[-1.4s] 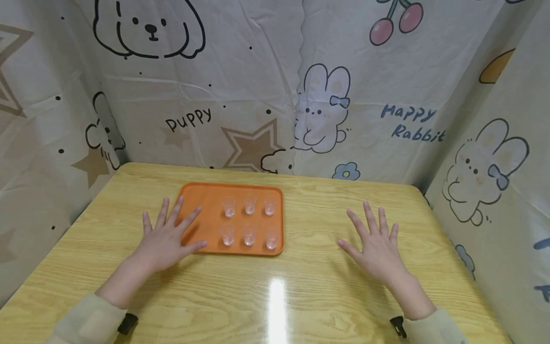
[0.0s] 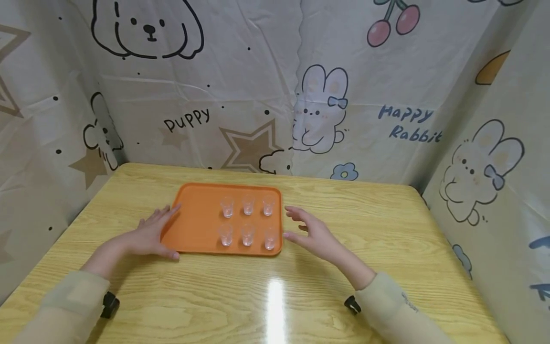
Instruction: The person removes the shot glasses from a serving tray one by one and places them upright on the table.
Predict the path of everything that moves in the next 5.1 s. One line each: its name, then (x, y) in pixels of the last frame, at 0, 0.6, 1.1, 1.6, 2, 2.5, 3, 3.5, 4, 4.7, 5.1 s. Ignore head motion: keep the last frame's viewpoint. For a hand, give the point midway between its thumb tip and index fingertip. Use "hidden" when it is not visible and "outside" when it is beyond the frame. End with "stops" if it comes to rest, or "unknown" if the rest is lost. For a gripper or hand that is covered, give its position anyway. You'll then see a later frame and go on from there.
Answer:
clear shot glass: (269, 240) (269, 240) (270, 240) (270, 238) (273, 239) (294, 228) (310, 212) (310, 201) stops
right hand: (283, 219) (269, 225) (267, 230) (268, 234) (272, 234) (292, 220) (307, 205) (308, 195) (307, 191) (313, 188) (314, 181)

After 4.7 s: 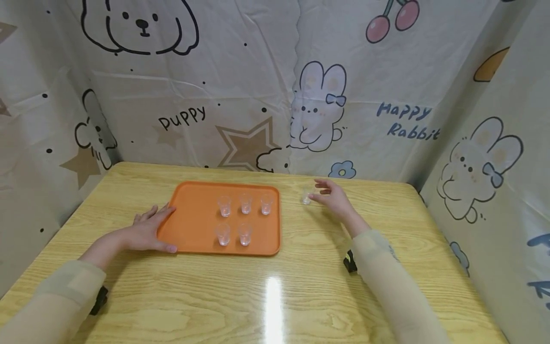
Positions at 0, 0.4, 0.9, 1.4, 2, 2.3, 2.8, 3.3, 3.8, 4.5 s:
clear shot glass: (245, 236) (245, 236) (245, 236) (245, 236) (245, 236) (245, 236) (246, 235) (253, 232) (274, 216) (316, 189)
right hand: (311, 186) (312, 179) (299, 182) (276, 203) (255, 225) (248, 229) (244, 230) (251, 227) (271, 211) (315, 186)

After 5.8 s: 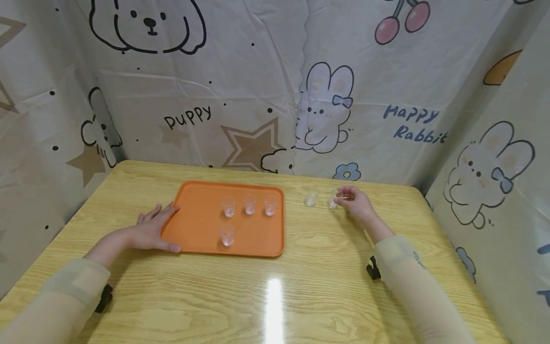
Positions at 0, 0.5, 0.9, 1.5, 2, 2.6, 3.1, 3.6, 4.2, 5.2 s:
clear shot glass: (227, 237) (227, 237) (227, 237) (227, 237) (227, 237) (227, 237) (227, 237) (229, 235) (234, 238) (283, 209)
right hand: (335, 193) (337, 188) (334, 184) (311, 181) (280, 191) (242, 216) (230, 230) (228, 233) (233, 230) (282, 202)

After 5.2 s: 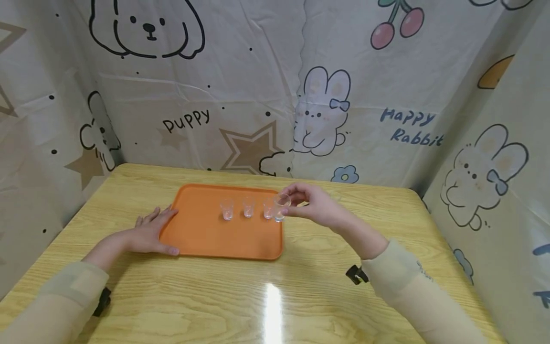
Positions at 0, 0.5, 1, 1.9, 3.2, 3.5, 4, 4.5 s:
clear shot glass: (281, 211) (325, 193) (353, 183) (355, 202) (351, 206) stops
right hand: (280, 204) (323, 188) (353, 178) (355, 196) (356, 189) (349, 184) (328, 180) (301, 179)

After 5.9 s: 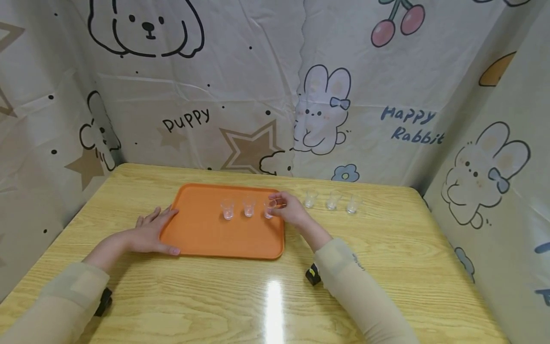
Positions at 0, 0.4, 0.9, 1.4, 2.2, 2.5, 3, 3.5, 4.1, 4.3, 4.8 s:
clear shot glass: (270, 209) (272, 210) (281, 206) (301, 209) (311, 220) stops
right hand: (268, 204) (270, 203) (280, 200) (299, 205) (310, 215) (310, 214) (312, 209) (305, 196) (279, 189) (270, 188) (253, 195)

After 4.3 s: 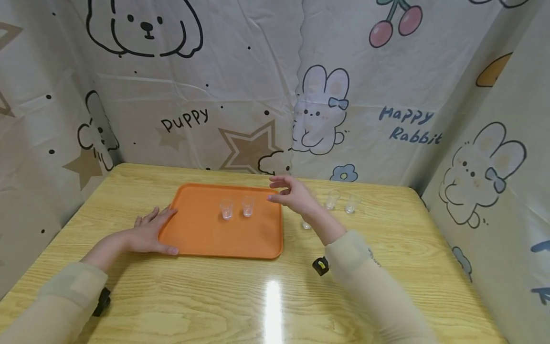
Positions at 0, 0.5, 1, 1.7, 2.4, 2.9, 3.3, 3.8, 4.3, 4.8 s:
clear shot glass: (247, 208) (247, 208) (248, 208) (250, 209) (273, 184) (309, 177) (333, 187) (336, 207) (333, 222) (332, 222)
right hand: (268, 188) (252, 195) (246, 204) (248, 202) (271, 181) (307, 174) (330, 186) (334, 205) (331, 217) (330, 218)

